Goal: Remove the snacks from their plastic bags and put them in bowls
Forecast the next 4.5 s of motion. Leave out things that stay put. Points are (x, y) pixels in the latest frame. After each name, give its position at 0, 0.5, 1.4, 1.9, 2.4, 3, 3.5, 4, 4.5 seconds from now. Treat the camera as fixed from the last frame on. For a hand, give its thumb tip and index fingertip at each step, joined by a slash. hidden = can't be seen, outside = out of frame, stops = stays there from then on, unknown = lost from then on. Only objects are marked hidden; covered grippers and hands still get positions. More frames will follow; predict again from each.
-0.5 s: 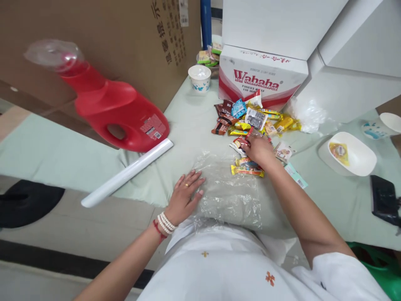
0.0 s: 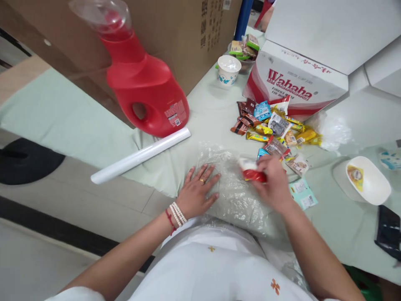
clear plastic wrap sheet: (231, 191) (229, 190) (225, 189) (227, 190) (227, 172) (230, 170) (233, 181) (219, 183) (226, 186)
red and white snack packet: (252, 171) (229, 179) (230, 181) (230, 181) (230, 181) (232, 180) (233, 183) (225, 185) (228, 187)
left hand: (216, 193)/(221, 176) (215, 193)/(216, 169) (211, 200)/(216, 199) (203, 186)/(204, 186) (194, 159)/(197, 151) (222, 178)/(228, 175) (223, 179)/(228, 178) unknown
right hand: (253, 173)/(257, 170) (231, 188)/(228, 179) (259, 218)/(252, 217) (262, 213)/(255, 213) (262, 177)/(262, 178) (260, 161)/(262, 162) (241, 171)/(234, 169) (230, 200)/(220, 194) (236, 201)/(221, 200)

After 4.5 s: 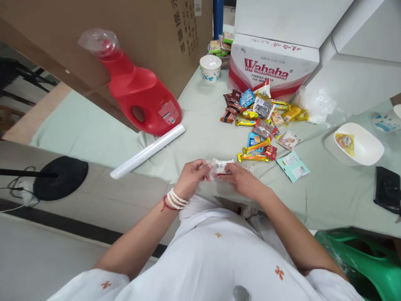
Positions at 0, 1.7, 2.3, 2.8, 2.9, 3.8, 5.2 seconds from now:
clear plastic wrap sheet: (220, 168) (344, 147) (348, 148) (352, 149) stops
red and white snack packet: (222, 168) (344, 147) (349, 149) (354, 150) stops
clear plastic wrap sheet: hidden hidden (313, 104) (298, 114) (287, 139) (255, 177) (249, 160)
clear plastic wrap sheet: hidden hidden hidden (290, 123) (277, 141) stops
left hand: (212, 167)/(213, 171) (207, 177)/(213, 174) (207, 177)/(212, 175) (207, 175)/(211, 173) (217, 172)/(219, 171) (248, 168)/(243, 166) (238, 161)/(239, 165)
right hand: (231, 180)/(218, 180) (352, 147)/(358, 149) (319, 101)/(319, 100) (308, 113)/(312, 122) (294, 138)/(298, 147) (270, 170)/(269, 175) (253, 168)/(251, 169)

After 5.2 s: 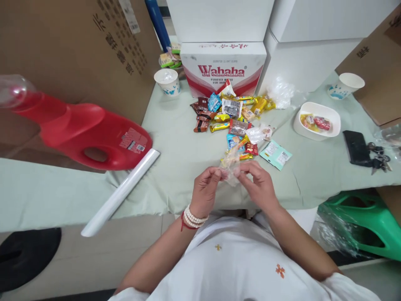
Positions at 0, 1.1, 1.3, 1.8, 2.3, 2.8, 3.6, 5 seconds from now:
clear plastic wrap sheet: (231, 166) (229, 162) (225, 163) (230, 173) (223, 165) (221, 161) (236, 180) (221, 175)
left hand: (220, 170)/(223, 173) (194, 185)/(208, 189) (210, 161)/(215, 167) (218, 164)/(217, 172) (199, 168)/(197, 175) (203, 163)/(200, 168) (215, 193)/(219, 186) (210, 180)/(214, 167)
right hand: (237, 173)/(236, 173) (241, 160)/(243, 154) (237, 172)/(238, 170) (251, 170)/(253, 169) (262, 142)/(262, 142) (236, 165)/(239, 167) (253, 195)/(257, 201) (212, 182)/(209, 162)

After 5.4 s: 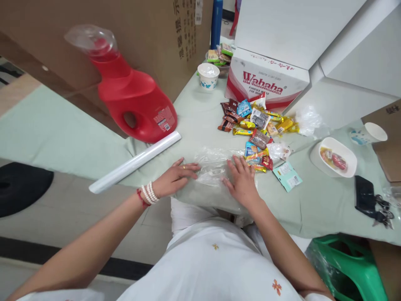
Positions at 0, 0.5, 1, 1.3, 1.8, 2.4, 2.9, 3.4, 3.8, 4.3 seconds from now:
clear plastic wrap sheet: (216, 170) (218, 174) (222, 175) (225, 174) (222, 178) (218, 176) (221, 180) (218, 180) (219, 177) (220, 165)
brown snack packet with black stripe: (226, 125) (226, 125) (226, 125) (226, 125) (226, 125) (224, 128) (220, 164) (220, 169) stops
left hand: (190, 179)/(196, 182) (191, 181)/(200, 174) (188, 169)/(196, 159) (210, 166)/(214, 161) (212, 176)/(211, 156) (211, 176)/(211, 157) (210, 177)/(208, 155) (179, 194)/(197, 181) (193, 182)/(193, 186) (200, 158)/(198, 151)
right hand: (224, 177)/(228, 161) (215, 217)/(208, 204) (198, 206)/(189, 189) (198, 207)/(189, 190) (233, 121)/(239, 116) (215, 123)/(225, 121) (222, 169)/(220, 157) (226, 201)/(224, 179) (242, 195)/(237, 196) (245, 151)/(246, 148)

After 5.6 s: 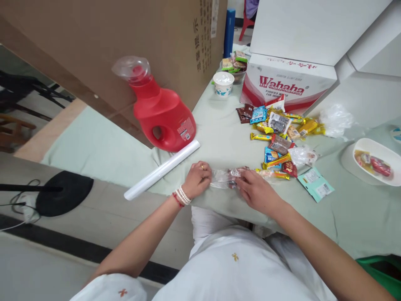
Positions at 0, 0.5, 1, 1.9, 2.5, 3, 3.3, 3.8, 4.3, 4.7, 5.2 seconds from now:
clear plastic wrap sheet: (226, 178) (234, 177) (245, 177) (250, 167) (261, 166) (400, 150) (372, 153) (376, 154) (382, 155) stops
brown snack packet with black stripe: (234, 178) (237, 176) (243, 175) (248, 165) (260, 166) (399, 150) (371, 153) (376, 154) (382, 155) stops
clear plastic wrap sheet: (301, 156) (301, 156) (301, 156) (301, 156) (301, 156) (301, 156) (301, 156) (301, 156) (310, 160) (276, 186) (279, 191)
long yellow snack bar: (273, 174) (273, 174) (273, 174) (273, 174) (273, 174) (273, 174) (273, 174) (258, 167) (255, 155) stops
left hand: (209, 178)/(210, 184) (229, 179)/(226, 183) (244, 175)/(236, 161) (245, 168)/(241, 164) (255, 195)/(262, 174) (235, 198)/(244, 193) (240, 210)/(248, 200) (244, 174)/(257, 177) (248, 188)/(253, 184) (271, 189)/(274, 189) (279, 194)/(275, 195)
right hand: (241, 186)/(233, 182) (245, 187)/(232, 183) (255, 175)/(254, 167) (258, 169)/(254, 171) (259, 170)/(257, 165) outside/(391, 147) (386, 144)/(382, 149) (365, 150)/(355, 147) (328, 159)/(321, 159) (283, 189)/(283, 185) (290, 195)/(287, 199)

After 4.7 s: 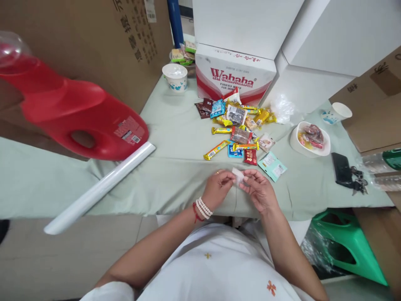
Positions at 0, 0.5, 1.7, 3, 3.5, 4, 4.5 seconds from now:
clear plastic wrap sheet: (238, 176) (242, 180) (234, 179) (230, 186) (234, 191) (228, 184) (223, 182)
left hand: (234, 180)/(237, 179) (240, 183)/(237, 185) (215, 168)/(210, 173) (219, 167)/(214, 172) (224, 171)/(221, 182) (217, 166)/(222, 171) (184, 165)/(193, 161)
right hand: (242, 178)/(244, 173) (248, 182)/(248, 186) (258, 176)/(257, 181) (244, 193)/(239, 194) (239, 175)/(239, 172) (244, 177)/(245, 176) (262, 175)/(263, 176)

